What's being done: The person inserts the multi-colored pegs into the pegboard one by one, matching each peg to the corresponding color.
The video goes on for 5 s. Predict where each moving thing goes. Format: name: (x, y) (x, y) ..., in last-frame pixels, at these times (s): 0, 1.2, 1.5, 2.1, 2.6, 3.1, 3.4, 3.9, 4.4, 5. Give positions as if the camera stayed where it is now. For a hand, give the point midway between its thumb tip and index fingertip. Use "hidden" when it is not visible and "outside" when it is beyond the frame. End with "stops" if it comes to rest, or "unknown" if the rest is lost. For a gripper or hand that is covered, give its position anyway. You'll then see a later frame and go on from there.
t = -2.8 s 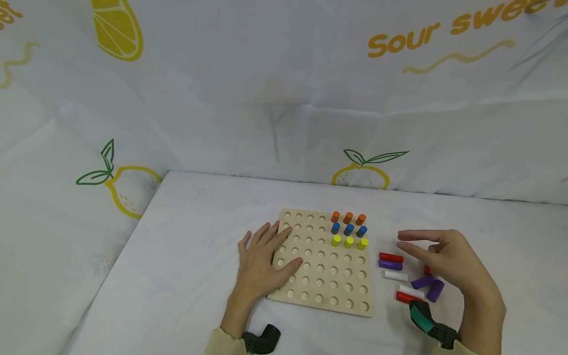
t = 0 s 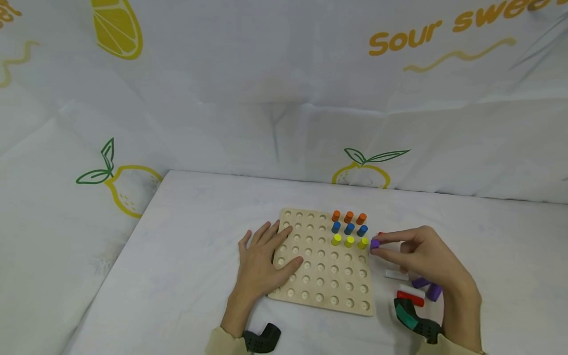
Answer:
purple peg: (375, 245) (336, 253) stops
right hand: (382, 250) (342, 259) (342, 258) (342, 258) (340, 259) (342, 258) (351, 259) (398, 273) (429, 283) (427, 287)

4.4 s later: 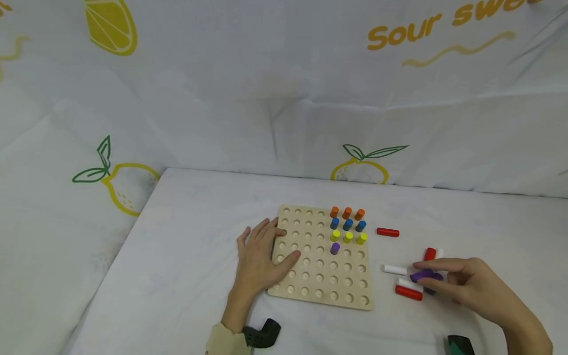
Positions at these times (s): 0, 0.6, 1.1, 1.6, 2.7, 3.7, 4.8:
purple peg: (422, 275) (422, 276) (422, 275) (420, 274) (391, 251) (350, 251) (348, 251)
red peg: (409, 293) (410, 296) (408, 314) stops
right hand: (427, 278) (425, 282) (420, 280) (417, 282) (398, 256) (356, 254) (355, 254)

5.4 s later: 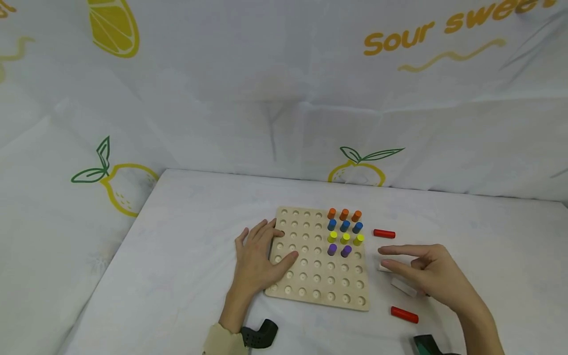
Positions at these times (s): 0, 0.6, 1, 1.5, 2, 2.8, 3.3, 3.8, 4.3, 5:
purple peg: (429, 289) (430, 289) (429, 290) (429, 280) (426, 276) (425, 272) (415, 266) (393, 253) (376, 249) (359, 252)
right hand: (389, 261) (433, 291) (436, 292) (430, 286) (429, 282) (424, 277) (413, 271) (395, 259) (381, 255) (364, 256)

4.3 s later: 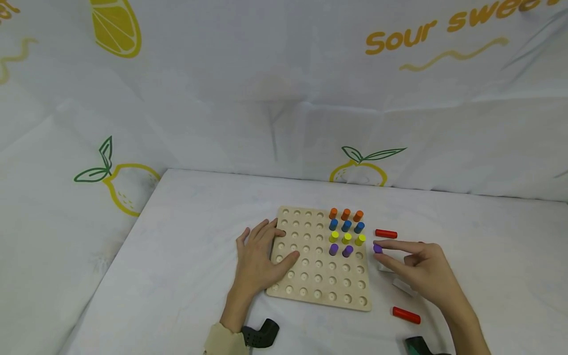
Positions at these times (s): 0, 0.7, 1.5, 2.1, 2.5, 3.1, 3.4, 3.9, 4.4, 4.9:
purple peg: (378, 249) (361, 252) stops
white peg: (386, 268) (386, 268) (386, 268) (386, 268) (386, 268) (388, 262) (388, 261) (386, 261) (380, 255) (371, 256)
right hand: (383, 255) (365, 256) (367, 256) (387, 261) (387, 270) (386, 267) (387, 264) (387, 265) (381, 260) (375, 262)

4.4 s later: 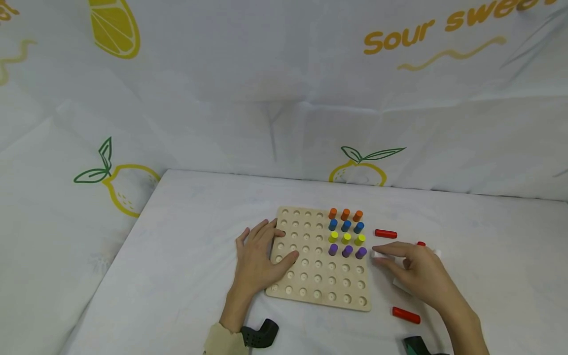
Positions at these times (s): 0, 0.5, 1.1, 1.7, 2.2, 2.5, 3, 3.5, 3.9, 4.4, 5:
white peg: (380, 255) (370, 256) (364, 260) (341, 259) (334, 259) stops
white peg: (401, 286) (401, 286) (401, 286) (401, 286) (401, 286) (401, 286) (401, 286) (401, 286) (401, 286) (401, 286) (390, 270)
right hand: (381, 260) (375, 261) (367, 266) (346, 263) (338, 263) (337, 267) (339, 269) (370, 273) (392, 281) (404, 287) (389, 273)

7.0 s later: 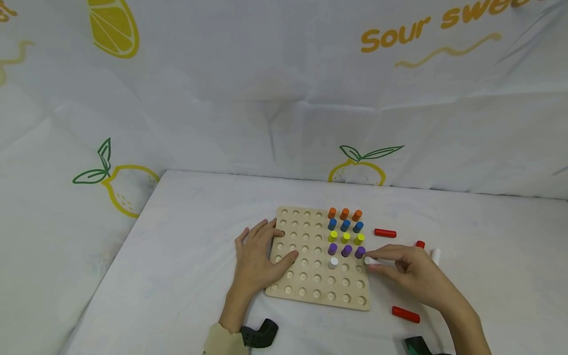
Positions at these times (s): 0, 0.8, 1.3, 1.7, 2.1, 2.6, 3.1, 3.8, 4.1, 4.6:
white peg: (372, 261) (355, 265) (346, 264) stops
right hand: (374, 266) (358, 270) (350, 269) (351, 269) (350, 271) (350, 272) (355, 269) (415, 244) (437, 246) (446, 251)

